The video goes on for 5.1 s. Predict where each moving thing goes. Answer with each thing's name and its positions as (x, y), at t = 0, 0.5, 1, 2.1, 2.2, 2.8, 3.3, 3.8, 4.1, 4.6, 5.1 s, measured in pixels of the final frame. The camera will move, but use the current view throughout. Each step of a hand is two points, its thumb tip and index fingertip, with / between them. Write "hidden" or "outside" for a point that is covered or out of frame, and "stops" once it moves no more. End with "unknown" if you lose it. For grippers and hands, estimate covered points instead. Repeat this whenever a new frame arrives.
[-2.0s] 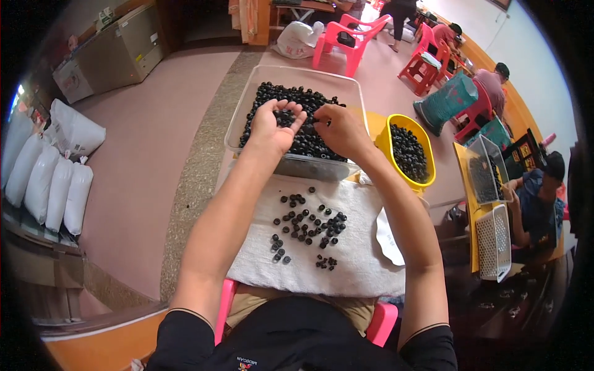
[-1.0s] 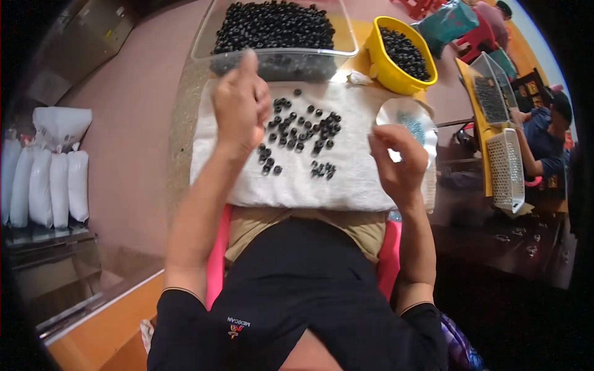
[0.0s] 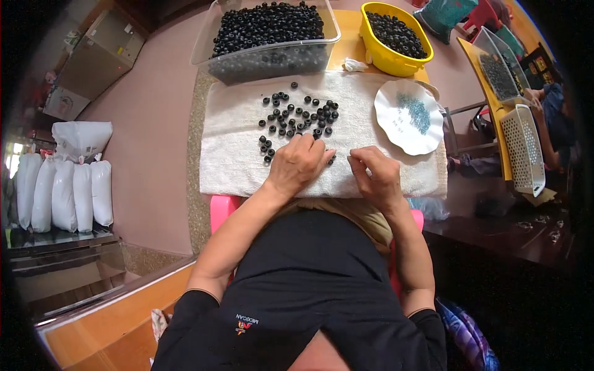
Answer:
handful of small black beads: hidden hidden (319, 154) (297, 152) stops
left hand: (329, 154)/(315, 154) (329, 156)/(316, 153) (326, 160)/(316, 145) (295, 145)/(298, 141) (297, 146)/(299, 142) (294, 150)/(295, 145) (280, 156)/(278, 153) (278, 162)/(274, 157) stops
right hand: (354, 160)/(355, 154) (349, 162)/(350, 157) (350, 162)/(351, 157) (319, 169)/(320, 156) (317, 164)/(318, 152) (327, 164)/(325, 154) (313, 175)/(311, 169) (306, 173)/(302, 166) (312, 167)/(305, 159) (315, 162)/(311, 157) (338, 163)/(337, 153)

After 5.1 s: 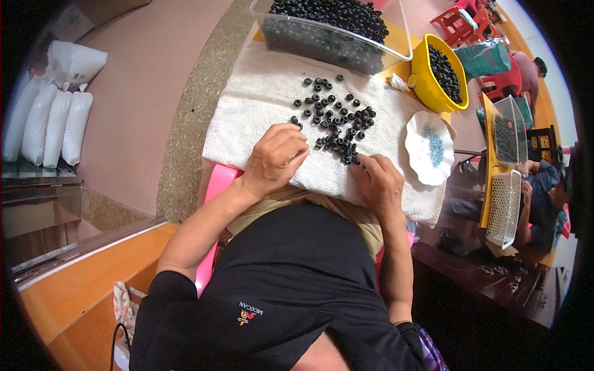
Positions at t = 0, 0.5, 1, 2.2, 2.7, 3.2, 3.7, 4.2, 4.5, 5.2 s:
large black ring bead: hidden hidden hidden hidden hidden hidden (297, 136) (324, 160) (341, 175) (341, 184)
left hand: (303, 151)/(303, 147) (303, 153)/(302, 149) (303, 151)/(302, 147) (286, 125)/(295, 118) (289, 124)/(291, 115) (302, 127)/(303, 119) (311, 137)/(305, 130) (337, 167)/(333, 163) (336, 181)/(332, 174) (335, 180)/(329, 178)
right hand: (357, 168)/(361, 159) (357, 160)/(357, 151) (348, 159)/(349, 150) (362, 172)/(361, 167) (362, 172)/(362, 167) (364, 171)/(363, 165) (364, 171)/(364, 164) (344, 181)/(352, 168) (337, 185)/(344, 174) (336, 191)/(340, 175)

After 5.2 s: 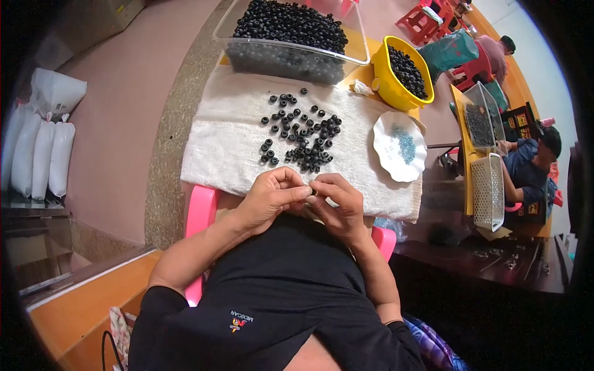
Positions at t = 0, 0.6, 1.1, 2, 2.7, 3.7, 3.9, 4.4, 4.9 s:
large black ring bead: (314, 192) (313, 191) (334, 170) (317, 193) (317, 200) (319, 200) (319, 200) (322, 201) (325, 205)
left hand: (307, 189)/(301, 187) (308, 190)/(305, 188) (306, 193)/(306, 191) (309, 195)/(310, 189) (311, 195)/(312, 193) (314, 197)/(315, 195) (314, 197)/(316, 195) (316, 197)/(318, 194) (320, 203)/(321, 201)
right hand: (310, 199)/(311, 183) (311, 198)/(315, 186) (334, 177)/(339, 167) (317, 203)/(321, 190) (377, 176)/(379, 168) (401, 159)/(398, 153) (401, 161)/(400, 154) (354, 193)/(354, 189) (325, 210)/(327, 205)

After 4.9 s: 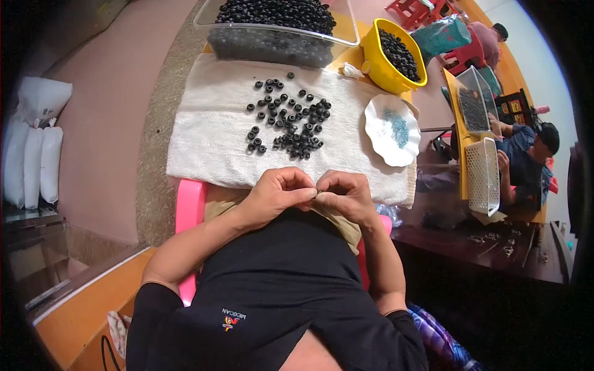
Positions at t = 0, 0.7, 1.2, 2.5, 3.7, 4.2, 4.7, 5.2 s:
large black ring bead: (316, 193) (307, 183) (306, 183) (305, 182) (311, 178) (312, 178) hidden hidden
left hand: (312, 192)/(312, 189) (300, 179)/(303, 175) (300, 178)/(304, 174) (299, 177)/(303, 175) (308, 182)/(315, 178) (309, 183)/(314, 180) (311, 186)/(315, 183) (311, 189)/(312, 187)
right hand: (317, 198)/(318, 193) (328, 168)/(327, 159) (324, 151)/(324, 142) (334, 153)/(329, 145) (314, 178)/(315, 172) (316, 177)/(316, 173) (317, 180)/(314, 175) (317, 185)/(314, 178)

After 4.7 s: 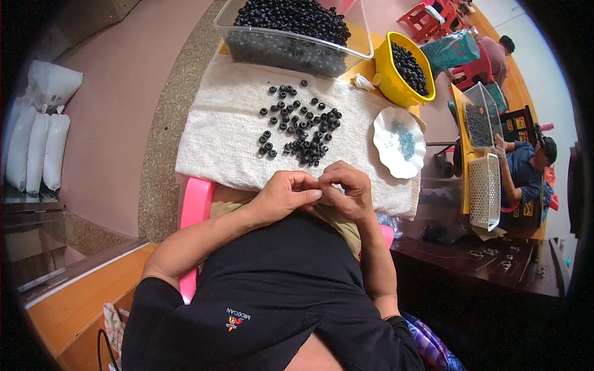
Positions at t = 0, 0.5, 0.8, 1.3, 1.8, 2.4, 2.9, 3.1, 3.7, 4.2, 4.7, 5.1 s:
large black ring bead: hidden hidden hidden hidden (321, 191) (322, 189) (322, 178) (324, 177) (328, 172) (330, 173) (333, 173) (331, 178)
left hand: (319, 193)/(322, 190) (319, 196)/(320, 193) (318, 196)/(320, 193) (317, 196)/(321, 192) (317, 193)/(320, 190) (318, 189)/(320, 187) (317, 178)/(318, 177) (318, 178)/(319, 177) (321, 173)/(322, 172) (324, 172)/(325, 171) (324, 170)/(327, 170) (326, 175)/(327, 175)
right hand: (324, 187)/(323, 182) (324, 192)/(322, 185) (324, 193)/(322, 189) (324, 192)/(321, 187) (326, 192)/(324, 189) (325, 189)/(326, 188) (325, 183)/(324, 177) (326, 181)/(325, 176) (331, 176)/(331, 166) (325, 180)/(339, 164) (328, 180)/(349, 159) (327, 182)/(343, 165)

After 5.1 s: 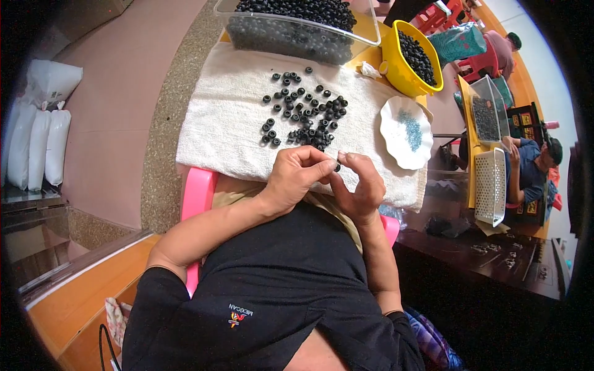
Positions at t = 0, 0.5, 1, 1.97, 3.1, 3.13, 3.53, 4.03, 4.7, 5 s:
large black ring bead: (337, 167) (334, 165) (351, 149) hidden hidden hidden hidden hidden hidden hidden
left hand: (332, 164)/(332, 164) (328, 162)/(330, 162) (323, 163)/(326, 163) (319, 172)/(320, 171) (315, 177)/(317, 173) (315, 177)/(317, 173) (313, 177)/(315, 174) (314, 174)/(317, 171) stops
right hand: (332, 171)/(349, 154) (328, 170)/(340, 156) (349, 153)/(357, 140) (415, 76)/(416, 69) (414, 44)/(416, 36) (412, 44)/(414, 35) (407, 46)/(409, 39) (411, 44)/(412, 42) (415, 58)/(413, 52) (414, 58)/(414, 52)

